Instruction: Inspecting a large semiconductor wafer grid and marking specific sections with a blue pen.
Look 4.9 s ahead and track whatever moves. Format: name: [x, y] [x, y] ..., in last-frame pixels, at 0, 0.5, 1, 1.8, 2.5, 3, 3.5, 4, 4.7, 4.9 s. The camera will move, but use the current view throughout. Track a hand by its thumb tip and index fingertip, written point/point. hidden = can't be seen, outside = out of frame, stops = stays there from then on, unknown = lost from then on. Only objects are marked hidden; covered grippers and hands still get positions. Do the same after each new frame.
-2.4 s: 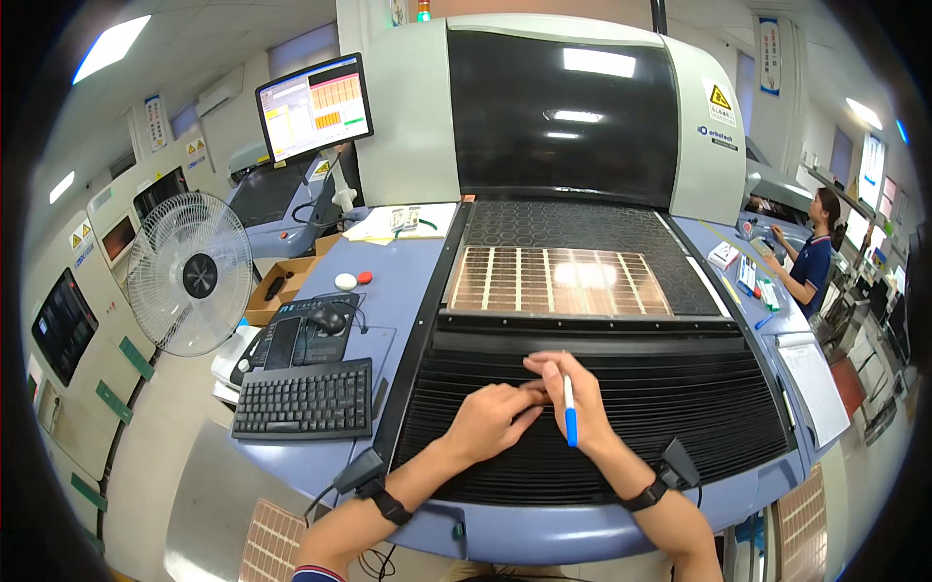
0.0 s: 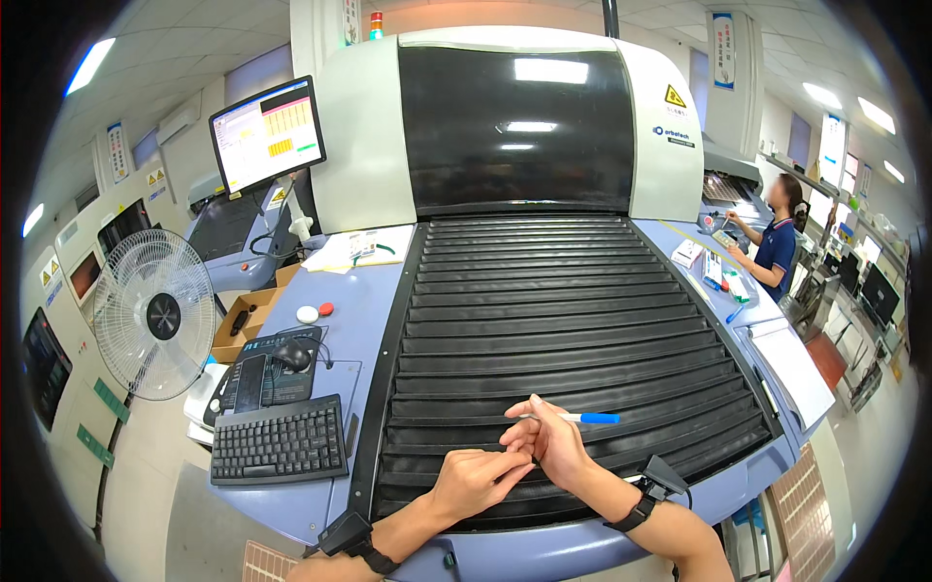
copper circuit grid panel: [520, 304] [520, 304] [520, 304] [520, 304] [520, 304] [520, 304] [520, 304] [520, 304] [530, 358] [527, 354]
left hand: [528, 468]/[526, 461] [527, 468]/[524, 461] [525, 468]/[523, 459] [524, 466]/[523, 459] [525, 468]/[523, 459] [525, 468]/[522, 461] [524, 470]/[522, 462] [522, 469]/[520, 459] [444, 420]/[418, 390] [430, 395]/[408, 371]
right hand: [536, 396]/[510, 412] [535, 398]/[507, 415] [534, 398]/[507, 415] [533, 399]/[507, 415] [532, 399]/[505, 416] [531, 400]/[505, 416] [529, 401]/[503, 417] [533, 398]/[510, 413] [556, 401]/[565, 383] [554, 410]/[562, 389]

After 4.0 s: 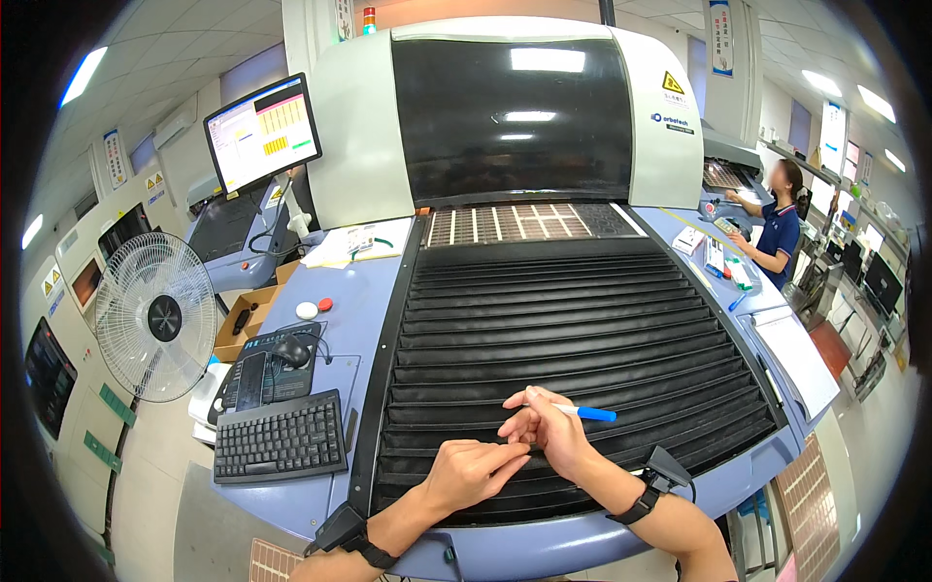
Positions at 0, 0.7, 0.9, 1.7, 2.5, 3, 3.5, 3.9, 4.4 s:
white pen with blue cap: [572, 410] [570, 400] [568, 403] [617, 354] [551, 430] [543, 431] [537, 431] [550, 430] [568, 414]
copper circuit grid panel: [510, 221] [530, 349] [526, 345] [557, 308] [537, 348] [534, 351] [556, 346] [551, 337] [551, 337]
left hand: [523, 461]/[520, 452] [444, 412]/[418, 383] [429, 387]/[407, 364] [465, 401]/[439, 369] [457, 426]/[431, 403] [431, 422]/[407, 405] [270, 470]/[245, 454] [475, 473]/[476, 448] [526, 464]/[532, 453]
right hand: [532, 389]/[509, 404] [557, 392]/[566, 374] [555, 401]/[563, 380] [602, 344]/[581, 349] [535, 423]/[552, 405] [525, 432]/[540, 407] [524, 431]/[539, 403] [528, 400]/[520, 390] [534, 394]/[514, 400]

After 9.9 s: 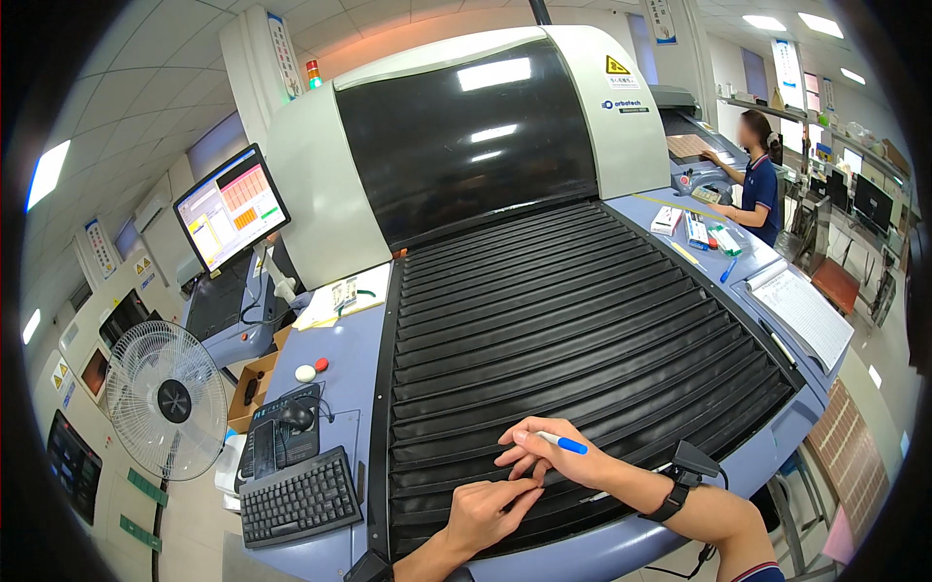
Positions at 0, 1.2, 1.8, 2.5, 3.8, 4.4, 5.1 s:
white pen with blue cap: hidden [574, 420] [567, 402] [693, 479] [672, 483] [676, 480] [700, 477]
copper circuit grid panel: hidden [517, 349] [530, 352] [444, 509] [459, 514] stops
left hand: [538, 491]/[535, 484] [434, 438]/[394, 410] [368, 414]/[352, 397] outside/[378, 571] [381, 561]/[370, 546] [377, 564]/[365, 550] [369, 572]/[357, 558]

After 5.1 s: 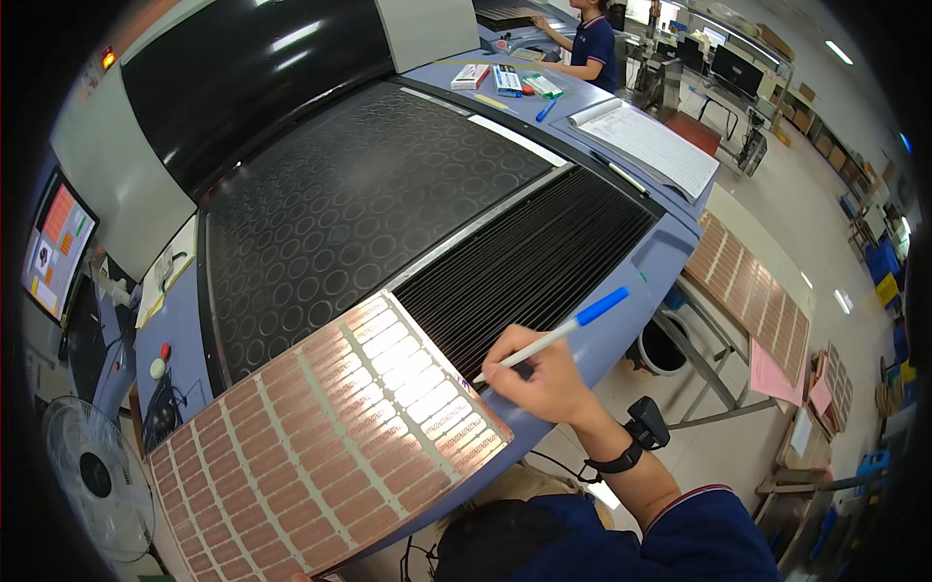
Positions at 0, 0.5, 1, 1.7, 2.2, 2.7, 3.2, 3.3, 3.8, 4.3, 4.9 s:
white pen with blue cap: [553, 336] [581, 327] [599, 308] [599, 300] [604, 301] [698, 333] [732, 346] [736, 348] [768, 332] [864, 287] [702, 400]
copper circuit grid panel: [329, 448] [232, 511] outside outside outside outside outside stops
copper circuit grid panel: [748, 298] [748, 298] [748, 298] [748, 298] [748, 298] [748, 298] [748, 298] [726, 314] [772, 281] [836, 122] [410, 171]
left hand: [293, 545]/[278, 535] outside outside outside outside outside outside outside [271, 570]/[271, 552] [292, 560]/[285, 545] [299, 554]/[291, 538]
right hand: [489, 370]/[494, 373] [519, 354]/[521, 354] [555, 319]/[562, 324] [561, 305]/[563, 314] [568, 302]/[570, 312] [731, 277]/[736, 269] [750, 329]/[758, 318] [748, 333]/[752, 326] [777, 328]/[779, 314] [848, 231]/[844, 220] [621, 296]/[597, 273]

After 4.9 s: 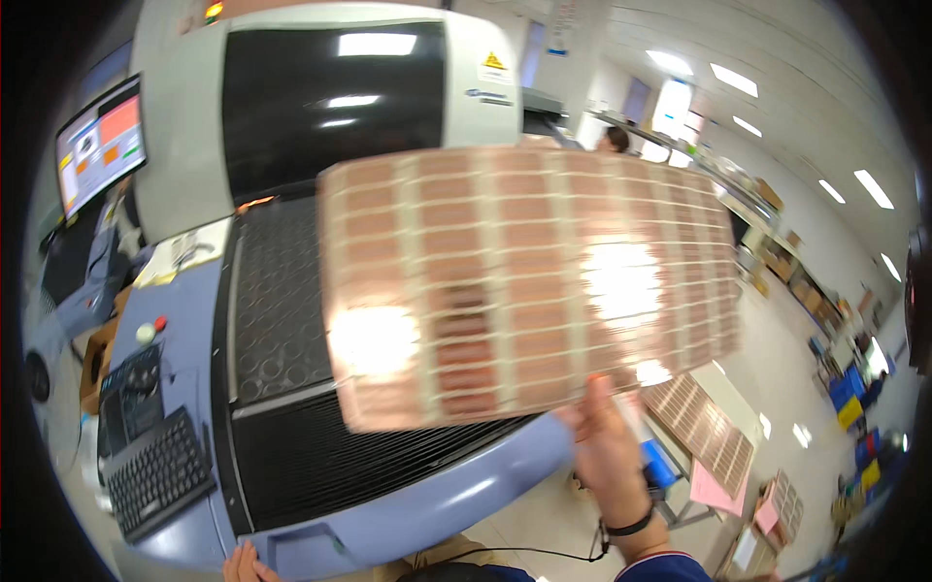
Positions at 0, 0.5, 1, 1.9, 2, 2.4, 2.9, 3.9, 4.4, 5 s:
white pen with blue cap: [651, 460] [500, 508] [550, 488] [489, 361] [429, 322] [385, 369] [375, 399] [396, 373] [401, 371] [401, 366]
copper circuit grid panel: [532, 284] [483, 304] [472, 325] [366, 333] [355, 290] [368, 306] [361, 322] [336, 231] [336, 231] hidden
left hand: [255, 561]/[248, 544] [245, 561]/[237, 548] [253, 563]/[248, 550] [259, 566]/[253, 555] [258, 567]/[252, 555] [253, 568]/[247, 555] [215, 558]/[201, 545] [361, 433]/[360, 416] [357, 426]/[354, 417] [369, 435]/[364, 426]
right hand: [601, 388]/[587, 372] [472, 439]/[445, 434] [510, 452]/[493, 449] [431, 350]/[417, 322] [390, 317]/[391, 283] [372, 358]/[381, 344] [359, 396]/[373, 375] [358, 354]/[340, 361] [360, 354]/[341, 368] [362, 354]/[342, 375]

